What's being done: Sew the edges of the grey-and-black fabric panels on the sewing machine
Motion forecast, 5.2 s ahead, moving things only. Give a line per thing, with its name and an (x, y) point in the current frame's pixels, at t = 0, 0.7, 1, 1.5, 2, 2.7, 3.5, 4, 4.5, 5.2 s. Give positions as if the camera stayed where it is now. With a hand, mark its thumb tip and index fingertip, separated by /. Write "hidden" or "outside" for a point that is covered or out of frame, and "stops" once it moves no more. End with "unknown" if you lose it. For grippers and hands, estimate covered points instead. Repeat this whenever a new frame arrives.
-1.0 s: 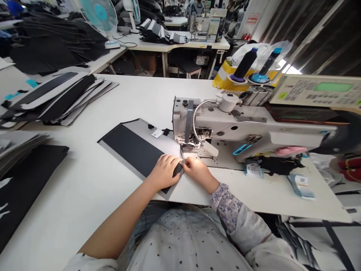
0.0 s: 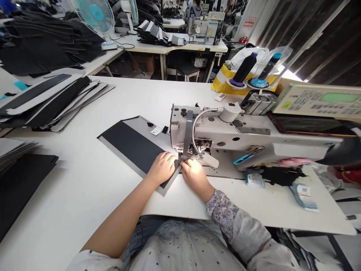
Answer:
grey-and-black fabric panel with label and tabs: (141, 149) (139, 141) (129, 154) (120, 180) (120, 176) (122, 161) hidden hidden (196, 233) (118, 224)
long light-grey fabric strip: hidden hidden hidden hidden hidden hidden hidden hidden outside (155, 199)
left hand: (173, 162)/(178, 160) (171, 152)/(173, 151) (170, 154)/(171, 152) (174, 161)/(179, 158) (175, 164)/(182, 159) (169, 148)/(171, 147) unknown
right hand: (185, 167)/(180, 164) (184, 161)/(182, 157) (181, 159)/(183, 159) (180, 160)/(180, 163) (179, 169)/(175, 165) (173, 182)/(178, 161) (313, 211)/(314, 204) (318, 236)/(322, 239) outside (160, 205)/(158, 202)

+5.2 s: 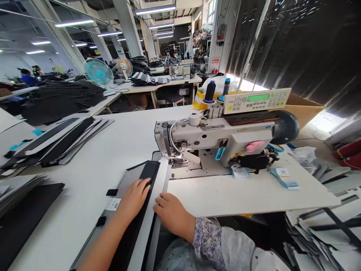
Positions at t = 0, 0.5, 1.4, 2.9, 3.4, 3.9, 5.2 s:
grey-and-black fabric panel with label and tabs: (120, 217) (123, 214) (126, 220) (139, 192) (144, 176) (148, 164) (151, 143)
long light-grey fabric strip: (153, 207) (156, 219) (156, 220) (162, 217) (165, 196) (166, 172) (167, 169)
left hand: (148, 188)/(149, 180) (166, 162)/(168, 163) (168, 162)/(168, 162) (169, 177)/(171, 169) (168, 177)/(171, 171) (165, 189)/(171, 182) (163, 166)/(168, 165)
right hand: (158, 213)/(156, 211) (161, 225)/(161, 224) (166, 230)/(165, 226) (175, 197)/(172, 199) (175, 218)/(173, 217) (173, 197)/(170, 197) (176, 177)/(171, 174)

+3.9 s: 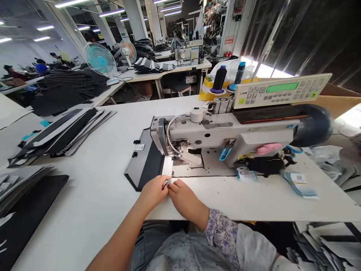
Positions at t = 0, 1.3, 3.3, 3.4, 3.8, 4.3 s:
grey-and-black fabric panel with label and tabs: (148, 159) (153, 138) (58, 134) stops
long light-grey fabric strip: (168, 166) (169, 163) (68, 133) stops
grey fabric panel with angled corners: hidden hidden hidden outside (133, 178) (142, 163)
left hand: (163, 187)/(170, 180) (163, 162)/(167, 162) unknown
right hand: (171, 195)/(168, 195) (175, 176)/(170, 172) (180, 191)/(174, 182) (176, 194)/(170, 185) (159, 209)/(146, 211) (171, 194)/(165, 190)

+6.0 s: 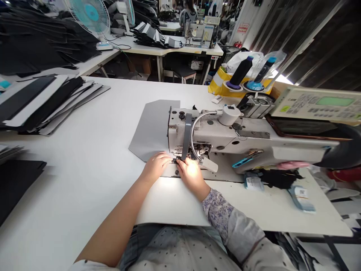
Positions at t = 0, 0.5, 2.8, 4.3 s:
grey fabric panel with angled corners: (153, 132) (153, 131) (133, 194) (129, 196)
black rectangular fabric piece: (14, 188) (14, 188) outside (132, 179)
left hand: (169, 161)/(172, 161) (168, 158)/(172, 159) outside (84, 174)/(81, 172)
right hand: (179, 166)/(177, 161) (179, 166)/(177, 160) (177, 175)/(184, 182) (147, 226)/(141, 221)

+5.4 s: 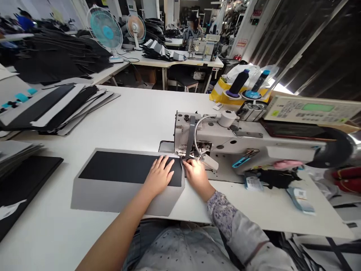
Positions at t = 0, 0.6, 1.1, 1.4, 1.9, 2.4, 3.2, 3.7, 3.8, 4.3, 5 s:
grey fabric panel with angled corners: (129, 187) (131, 171) (135, 159) (136, 159) (130, 173) (123, 198) (128, 180) (130, 172) (130, 173) (132, 194) (156, 202)
black rectangular fabric piece: (130, 168) (133, 156) (136, 145) (137, 145) (130, 158) (122, 183) (127, 165) (130, 159) (129, 159) (126, 182) (139, 182)
left hand: (171, 172)/(173, 161) (175, 167)/(184, 164) (173, 155)/(175, 157) (172, 166)/(175, 161) (171, 169)/(172, 165) (176, 167)/(180, 161) (170, 165)/(180, 164) (171, 157)/(178, 158) (171, 157)/(179, 158) (172, 168)/(176, 160) (174, 165)/(177, 162)
right hand: (186, 167)/(182, 164) (185, 168)/(181, 168) (184, 165)/(181, 160) (185, 163)/(183, 161) (181, 162)/(184, 163) (181, 171)/(178, 167) (207, 159)/(202, 154) (209, 158)/(204, 153) (211, 159)/(206, 153) (213, 162)/(212, 160) (212, 162)/(211, 162)

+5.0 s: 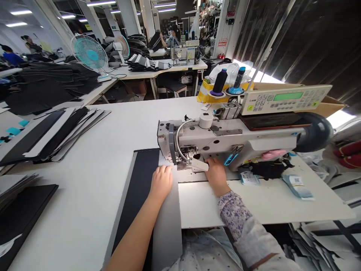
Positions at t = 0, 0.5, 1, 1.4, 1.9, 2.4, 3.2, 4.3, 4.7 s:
grey fabric panel with angled corners: (155, 215) (157, 208) (156, 211) (156, 209) (155, 196) (156, 193) (152, 192) (150, 178) (156, 176)
black rectangular fabric piece: (135, 197) (138, 188) (137, 192) (138, 191) (138, 179) (141, 178) (138, 180) (140, 170) (144, 171)
small black fabric tab: hidden (192, 171) (175, 166) (177, 165) hidden hidden hidden hidden hidden
white printed label: hidden hidden hidden hidden hidden (247, 175) (174, 170) (171, 163) hidden
small black fabric tab: hidden hidden hidden hidden hidden hidden hidden (198, 160) (183, 178)
left hand: (169, 173)/(172, 169) (173, 175)/(175, 167) (171, 174)/(174, 170) (172, 173)/(177, 169) (169, 163)/(170, 164) (172, 181)/(172, 172) (172, 169)/(171, 170) (167, 162)/(169, 163) (182, 181)/(183, 172)
right hand: (206, 164)/(205, 163) (195, 169)/(194, 169) (181, 171)/(177, 173) (183, 168)/(179, 169) (183, 164)/(181, 164) (246, 177)/(244, 173) (179, 174)/(180, 174) (199, 159)/(196, 160) (189, 174)/(185, 173)

